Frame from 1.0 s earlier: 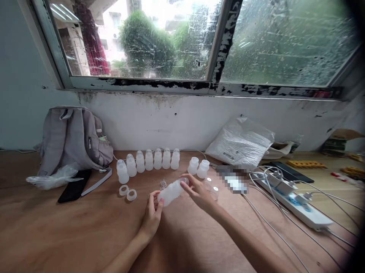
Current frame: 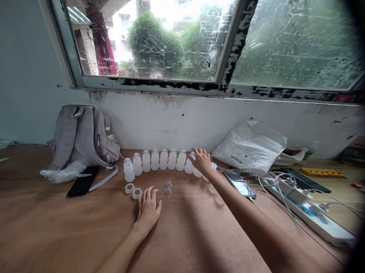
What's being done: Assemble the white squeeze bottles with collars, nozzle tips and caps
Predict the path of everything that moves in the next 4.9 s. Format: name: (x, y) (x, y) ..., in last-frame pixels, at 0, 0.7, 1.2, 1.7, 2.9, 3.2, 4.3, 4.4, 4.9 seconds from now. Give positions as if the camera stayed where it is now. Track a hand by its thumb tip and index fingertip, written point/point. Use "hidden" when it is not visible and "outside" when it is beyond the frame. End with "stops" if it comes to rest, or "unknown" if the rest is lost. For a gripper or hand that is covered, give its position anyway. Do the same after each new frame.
white collar ring: (137, 193) (146, 192) (157, 198) (172, 203) (174, 206) (172, 207) (173, 210) stops
clear nozzle tip: (168, 191) (170, 192) (183, 195) (176, 203) (174, 206) (173, 206) (173, 210) stops
left hand: (158, 201)/(159, 192) (160, 202)/(164, 197) (159, 200)/(159, 192) (174, 210)/(172, 200) (172, 206)/(172, 205) (171, 208)/(170, 207) (170, 206)/(169, 210) stops
right hand: (190, 156)/(192, 151) (171, 194)/(169, 190) (182, 196)/(182, 191) (178, 210)/(175, 199) (174, 207)/(173, 204) (173, 209)/(172, 206) (172, 205)/(171, 212) (172, 206)/(171, 212) (171, 206)/(169, 210)

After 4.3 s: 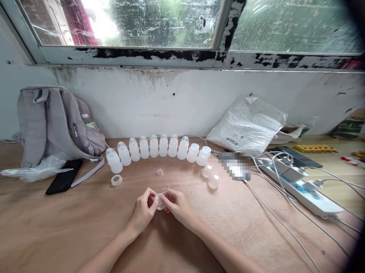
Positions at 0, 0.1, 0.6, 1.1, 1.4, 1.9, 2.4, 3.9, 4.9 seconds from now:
white squeeze bottle: (193, 153) (193, 153) (193, 153) (193, 153) (193, 153) (193, 153) (193, 153) (193, 153) (182, 179)
clear nozzle tip: (161, 201) (161, 201) (160, 201) (160, 203) (160, 201) (160, 202) (160, 203) (159, 193) (154, 197)
left hand: (159, 197)/(158, 201) (158, 197)/(157, 201) (158, 198)/(156, 201) (159, 199)/(156, 202) (160, 197)/(160, 197) (159, 202)/(159, 197) (160, 203)/(158, 200) (157, 201)/(160, 188) (157, 200)/(158, 195)
right hand: (161, 196)/(160, 202) (161, 196)/(160, 203) (159, 197)/(158, 201) (159, 197)/(159, 202) (161, 197)/(159, 198) (163, 200)/(161, 199) (165, 202)/(164, 203) (165, 198)/(164, 194) (184, 166)/(186, 167)

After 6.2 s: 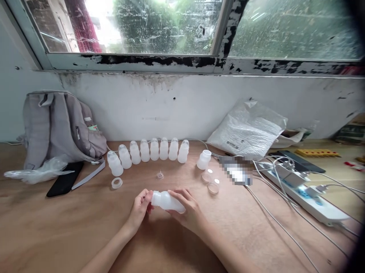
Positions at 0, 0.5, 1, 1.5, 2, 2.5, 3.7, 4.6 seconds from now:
white squeeze bottle: (169, 202) (171, 199) (170, 201) (175, 207) (169, 203) (171, 212) (170, 214) (156, 199)
white collar ring: (155, 198) (157, 195) (157, 197) (159, 199) (157, 197) (157, 198) (156, 201) (151, 183)
clear nozzle tip: (150, 197) (152, 193) (151, 195) (155, 197) (152, 194) (151, 195) (150, 199) (148, 174)
left hand: (152, 192)/(152, 202) (153, 193)/(155, 189) (153, 192)/(152, 197) (156, 199)/(156, 196) (156, 196)/(158, 190) (156, 202)/(157, 190) (158, 201)/(158, 196) (154, 195)/(157, 189)
right hand: (170, 209)/(168, 193) (169, 207)/(169, 194) (168, 210)/(167, 195) (173, 206)/(171, 206) (168, 210)/(167, 193) (170, 201)/(163, 210) (168, 205)/(167, 211) (175, 191)/(169, 193)

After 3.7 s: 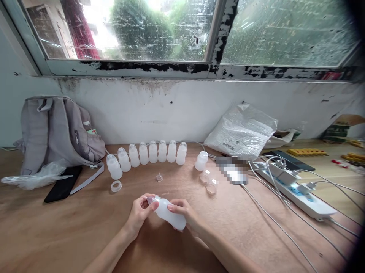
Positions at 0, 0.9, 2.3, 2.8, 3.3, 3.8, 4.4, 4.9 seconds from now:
white squeeze bottle: (171, 215) (150, 213) (154, 220) (166, 214) (169, 199) (161, 212) (190, 164) (187, 162)
white collar ring: (156, 202) (150, 185) (175, 199) (173, 208) (178, 221) (173, 196) (193, 152) (192, 150)
clear nozzle tip: (151, 200) (148, 176) (181, 197) hidden hidden hidden hidden hidden
clear dome cap: (212, 187) (212, 187) (183, 197) (179, 207) (183, 221) (180, 194) (194, 150) (193, 149)
left hand: (158, 202)/(158, 198) (154, 197)/(157, 191) (160, 204)/(159, 200) (156, 202)/(158, 205) (154, 219)/(157, 227) (157, 198)/(157, 197) (141, 191)/(143, 189) (135, 188)/(138, 184)
right hand: (168, 206)/(167, 212) (174, 192)/(168, 194) (181, 186)/(181, 192) (177, 194)/(174, 203) (183, 210)/(177, 218) (177, 188)/(177, 188) (190, 150)/(193, 146) (190, 147)/(191, 142)

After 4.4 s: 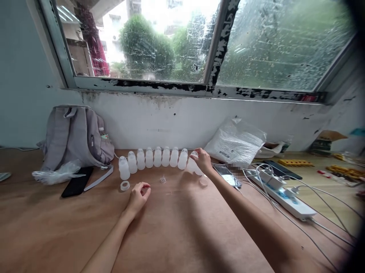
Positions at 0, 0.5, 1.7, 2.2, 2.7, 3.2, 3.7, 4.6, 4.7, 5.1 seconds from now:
white collar ring: (125, 186) (125, 186) (132, 185) (165, 203) (166, 200) (170, 198) (178, 192) (174, 197) (173, 198) (175, 200)
clear nozzle tip: (163, 180) (163, 180) (186, 185) (180, 191) (175, 195) (174, 196) (178, 192) (174, 197) stops
left hand: (149, 189)/(150, 188) (143, 187)/(146, 183) (148, 190)/(148, 186) (166, 206)/(166, 192) (168, 206)/(166, 195) (172, 203)/(172, 192) (176, 196)/(177, 189) (173, 198)/(173, 197) (173, 200)/(173, 199) (174, 203)/(174, 201)
right hand: (191, 155)/(194, 152) (191, 153)/(192, 149) (184, 187)/(186, 181) (179, 191)/(181, 186) (177, 199)/(174, 191) (175, 196)/(175, 190) (178, 191)/(183, 194) (175, 199)/(175, 197) (175, 199)/(176, 198) (178, 202)/(180, 199)

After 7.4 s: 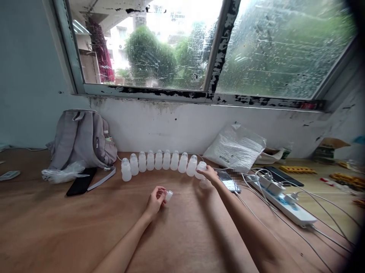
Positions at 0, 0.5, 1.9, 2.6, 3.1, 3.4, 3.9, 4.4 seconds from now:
white squeeze bottle: (201, 171) (194, 169) (175, 195) (174, 191) (174, 188) (174, 189) (174, 188) (176, 194)
white collar ring: (169, 196) (165, 191) (163, 192) (161, 189) (162, 189) (162, 189) (160, 189) (164, 191)
clear nozzle tip: (165, 195) (161, 191) (159, 192) (158, 189) (158, 189) (158, 189) (157, 189) (160, 191)
left hand: (166, 191)/(166, 191) (162, 186)/(163, 192) (162, 186)/(161, 193) (160, 185)/(160, 191) (159, 185)/(158, 192) (159, 185)/(159, 192) (159, 185)/(158, 193) (161, 187)/(162, 190)
right hand: (198, 170)/(204, 167) (190, 172)/(195, 166) (179, 202)/(175, 188) (182, 186)/(179, 189) (182, 194)/(180, 182) (182, 195)/(181, 183) (182, 196)/(180, 183) (184, 185)/(181, 193)

